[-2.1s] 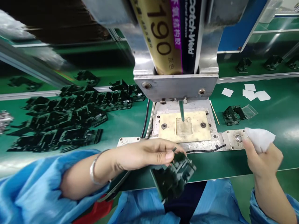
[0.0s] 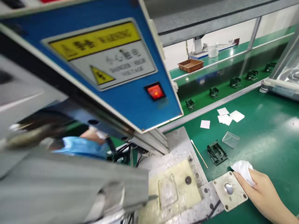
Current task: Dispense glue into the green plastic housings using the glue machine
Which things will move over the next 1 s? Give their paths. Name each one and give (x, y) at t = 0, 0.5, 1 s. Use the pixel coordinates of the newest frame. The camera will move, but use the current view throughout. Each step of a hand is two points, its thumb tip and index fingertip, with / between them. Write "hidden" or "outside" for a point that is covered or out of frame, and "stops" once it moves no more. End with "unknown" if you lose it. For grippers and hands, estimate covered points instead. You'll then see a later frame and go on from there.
green plastic housing: hidden outside (165, 193)
right hand: (236, 173)/(247, 188) (238, 171)/(245, 179) (240, 172)/(244, 175)

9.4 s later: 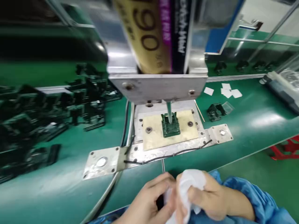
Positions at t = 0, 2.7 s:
white wiping cloth: (188, 190) (236, 133)
left hand: (175, 196)/(177, 197) (143, 162)/(149, 144)
right hand: (185, 195)/(183, 221) (228, 131)/(231, 140)

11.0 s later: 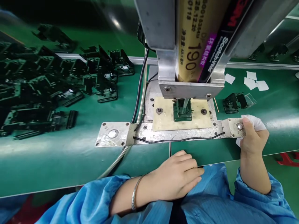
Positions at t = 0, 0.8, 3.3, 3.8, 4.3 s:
green plastic housing: (123, 63) (123, 63) (123, 63) (123, 63) (123, 79)
left hand: (200, 179)/(204, 172) (187, 171)/(195, 170) unknown
right hand: (244, 118)/(243, 122) (237, 119)/(239, 124) unknown

